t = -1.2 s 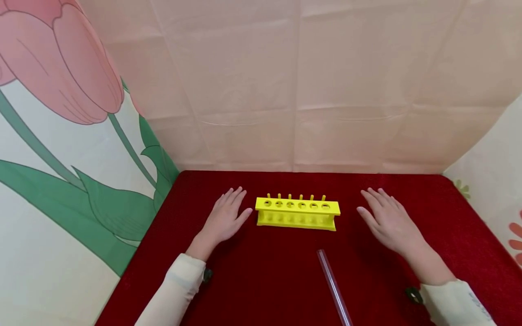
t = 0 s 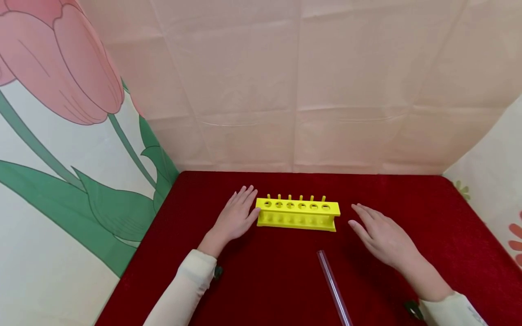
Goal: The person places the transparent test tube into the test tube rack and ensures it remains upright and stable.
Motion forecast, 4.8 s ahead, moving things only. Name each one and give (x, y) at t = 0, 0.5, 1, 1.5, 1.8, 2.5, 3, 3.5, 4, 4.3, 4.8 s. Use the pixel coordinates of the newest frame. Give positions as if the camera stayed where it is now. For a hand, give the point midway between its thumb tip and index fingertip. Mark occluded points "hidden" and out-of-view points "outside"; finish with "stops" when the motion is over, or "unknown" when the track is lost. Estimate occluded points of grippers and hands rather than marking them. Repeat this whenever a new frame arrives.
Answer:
right hand: (362, 216) (360, 220) (356, 229) (348, 240) (345, 248) (340, 266) (341, 277) (340, 284) (338, 283) (340, 281) (341, 277)

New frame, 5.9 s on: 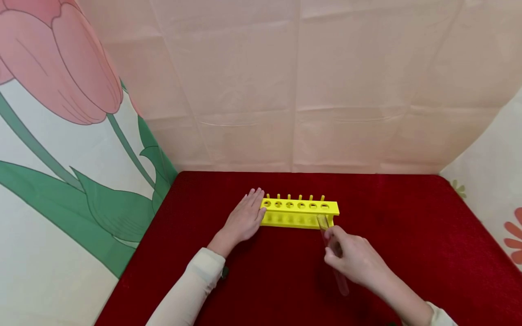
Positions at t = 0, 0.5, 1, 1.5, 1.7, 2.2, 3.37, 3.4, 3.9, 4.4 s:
transparent test tube: (334, 256) (329, 240) (322, 229) (315, 222) (312, 218) (306, 211) (296, 196) (296, 196) (294, 191) (290, 186)
right hand: (336, 247) (333, 232) (327, 223) (319, 216) (317, 213) (311, 205) (302, 190) (302, 190) (298, 184) (296, 179)

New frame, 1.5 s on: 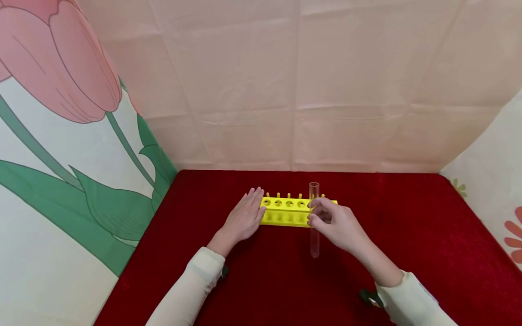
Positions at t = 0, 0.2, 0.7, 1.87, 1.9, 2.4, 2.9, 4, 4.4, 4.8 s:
transparent test tube: (315, 221) (312, 217) (306, 210) (296, 195) (296, 195) (293, 190) (290, 185) (285, 177) stops
right hand: (319, 215) (317, 212) (310, 205) (302, 190) (302, 189) (298, 183) (296, 178) (291, 172) stops

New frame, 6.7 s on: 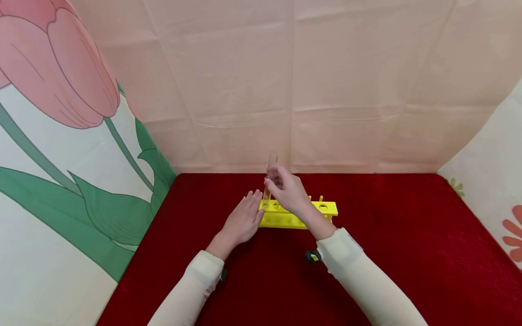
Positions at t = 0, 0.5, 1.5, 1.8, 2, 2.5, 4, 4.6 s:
transparent test tube: (269, 184) (269, 187) (268, 190) (267, 191) (267, 192) (266, 194) (266, 198) (266, 199)
right hand: (275, 178) (274, 180) (273, 183) (273, 184) (273, 185) (273, 187) (272, 193) (272, 194)

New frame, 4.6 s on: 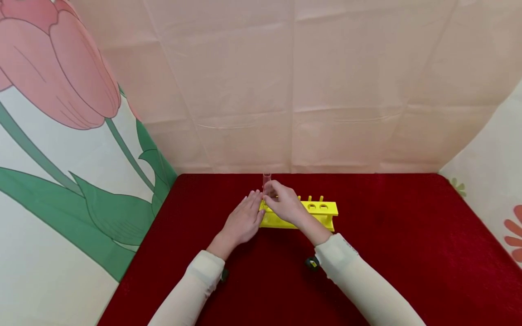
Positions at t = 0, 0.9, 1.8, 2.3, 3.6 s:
right hand: (272, 194) (272, 196) (271, 197) (272, 197) (299, 191)

